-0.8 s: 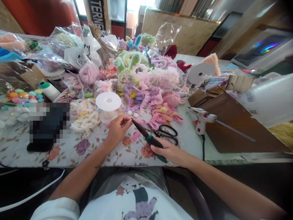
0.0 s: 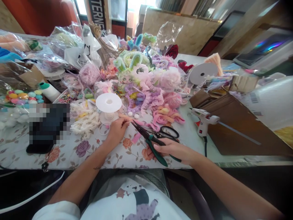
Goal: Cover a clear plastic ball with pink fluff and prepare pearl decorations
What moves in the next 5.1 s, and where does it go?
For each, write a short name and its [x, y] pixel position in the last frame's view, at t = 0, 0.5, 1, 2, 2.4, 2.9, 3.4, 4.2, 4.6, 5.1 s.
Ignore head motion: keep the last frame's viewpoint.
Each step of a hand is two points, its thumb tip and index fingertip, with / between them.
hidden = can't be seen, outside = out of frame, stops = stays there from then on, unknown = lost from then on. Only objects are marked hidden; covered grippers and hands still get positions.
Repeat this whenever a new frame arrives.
green-handled pliers: [150, 140] [141, 149] [135, 145] stops
string of small pearls: [129, 122] [124, 117] [134, 121] [133, 119] [135, 121] [134, 122] [135, 123] stops
left hand: [129, 122]/[130, 124] [127, 117]/[127, 118] [133, 122]/[136, 121] [130, 119]/[131, 118] [133, 122]/[136, 120] [132, 122]/[134, 121] [133, 124]/[136, 123] stops
right hand: [151, 145]/[152, 149] [146, 155]/[141, 143] [134, 125]/[134, 118] [138, 125]/[137, 118] [139, 117]/[137, 120] [136, 124]/[137, 120] [136, 123]/[135, 123] [136, 123]/[134, 123] [135, 125]/[133, 123] [137, 123]/[136, 123]

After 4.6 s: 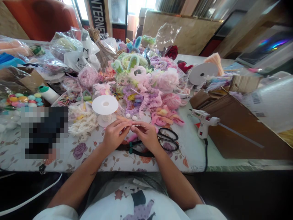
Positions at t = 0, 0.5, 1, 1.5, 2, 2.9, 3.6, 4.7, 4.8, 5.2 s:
black scissors: [166, 137] [166, 137] [166, 137] [166, 137] [166, 137] [173, 137] [146, 137] stops
string of small pearls: [135, 125] [133, 125] [133, 125] [133, 126] [133, 126] [119, 124] [121, 124] [123, 125] [126, 122] [126, 124]
left hand: [130, 126]/[132, 126] [130, 126]/[132, 125] [130, 126]/[132, 126] [130, 127]/[132, 127] [130, 125]/[131, 125] [123, 118]/[123, 119] [123, 119]/[125, 122] [127, 122]/[128, 125] [128, 123]/[127, 122] [129, 125]/[133, 122]
right hand: [132, 127]/[130, 125] [133, 125]/[133, 125] [133, 125]/[133, 126] [132, 126]/[131, 126] [134, 125]/[133, 124] [178, 142]/[177, 135] [141, 146]/[149, 143] [145, 142]/[150, 142] [147, 142]/[152, 142] [150, 143]/[154, 142]

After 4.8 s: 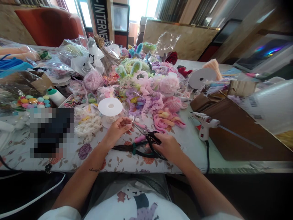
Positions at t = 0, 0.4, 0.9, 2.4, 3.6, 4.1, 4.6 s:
black scissors: [150, 137] [150, 138] [150, 138] [151, 140] hidden [169, 135] [169, 136]
string of small pearls: [130, 123] [130, 125] [131, 125] [130, 126] [122, 123] [124, 123] [121, 121]
left hand: [132, 124]/[131, 123] [133, 127]/[136, 124] [133, 127]/[137, 123] [133, 129]/[138, 122] [130, 125]/[130, 115] [131, 127]/[132, 117] [124, 125]/[126, 117]

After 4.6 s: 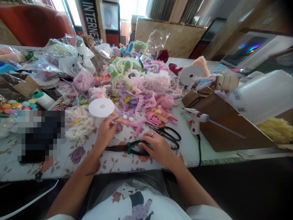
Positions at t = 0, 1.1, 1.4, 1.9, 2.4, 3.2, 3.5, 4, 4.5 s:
green-handled pliers: [130, 147] [145, 147] [148, 145] [146, 139] [143, 140] [144, 141] [145, 137] [143, 138] [144, 140]
string of small pearls: [114, 122] [118, 125] [118, 125] [120, 121] [121, 122] stops
left hand: [117, 125]/[119, 117] [121, 121]/[121, 120] [121, 121]/[121, 121] [121, 121]/[121, 119] [121, 123]/[122, 123] [122, 124]/[123, 124] [125, 124]/[126, 124] [124, 124]/[125, 126] [123, 123]/[125, 126]
right hand: [141, 143]/[140, 142] [149, 154]/[147, 148] [153, 165]/[146, 154] [144, 144]/[147, 151] [142, 145]/[150, 152] [143, 146]/[147, 150] [144, 144]/[147, 147] [140, 145]/[145, 149] [143, 146]/[152, 151]

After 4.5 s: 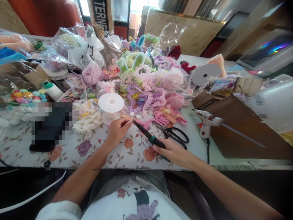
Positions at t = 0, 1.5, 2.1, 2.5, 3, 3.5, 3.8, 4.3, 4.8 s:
right hand: [152, 146]/[160, 151] [151, 145]/[154, 147] [152, 146]/[157, 152] [151, 147]/[157, 152] [151, 146]/[156, 150] [153, 146]/[159, 152] [152, 146]/[158, 151] stops

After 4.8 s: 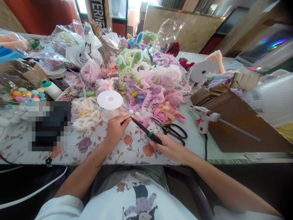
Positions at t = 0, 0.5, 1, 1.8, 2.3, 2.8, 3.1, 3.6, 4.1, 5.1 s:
string of small pearls: [130, 117] [131, 117] [129, 118] [119, 114] [124, 115] [132, 118] [129, 112] [122, 110] [128, 114] [128, 114]
left hand: [130, 118]/[132, 116] [131, 118]/[132, 117] [130, 120]/[130, 121] [123, 113]/[122, 116] [126, 116]/[124, 121] [132, 120]/[131, 124] [125, 116]/[124, 121] [121, 113]/[122, 116] [127, 114]/[128, 115] [127, 114]/[128, 115]
right hand: [149, 141]/[156, 145] [151, 140]/[156, 144] [148, 142]/[152, 142] [154, 145]/[151, 140] [146, 142]/[145, 130] [132, 117]/[132, 120] [136, 108]/[136, 116] [124, 111]/[122, 112] [129, 115]/[129, 115] [129, 115]/[129, 115]

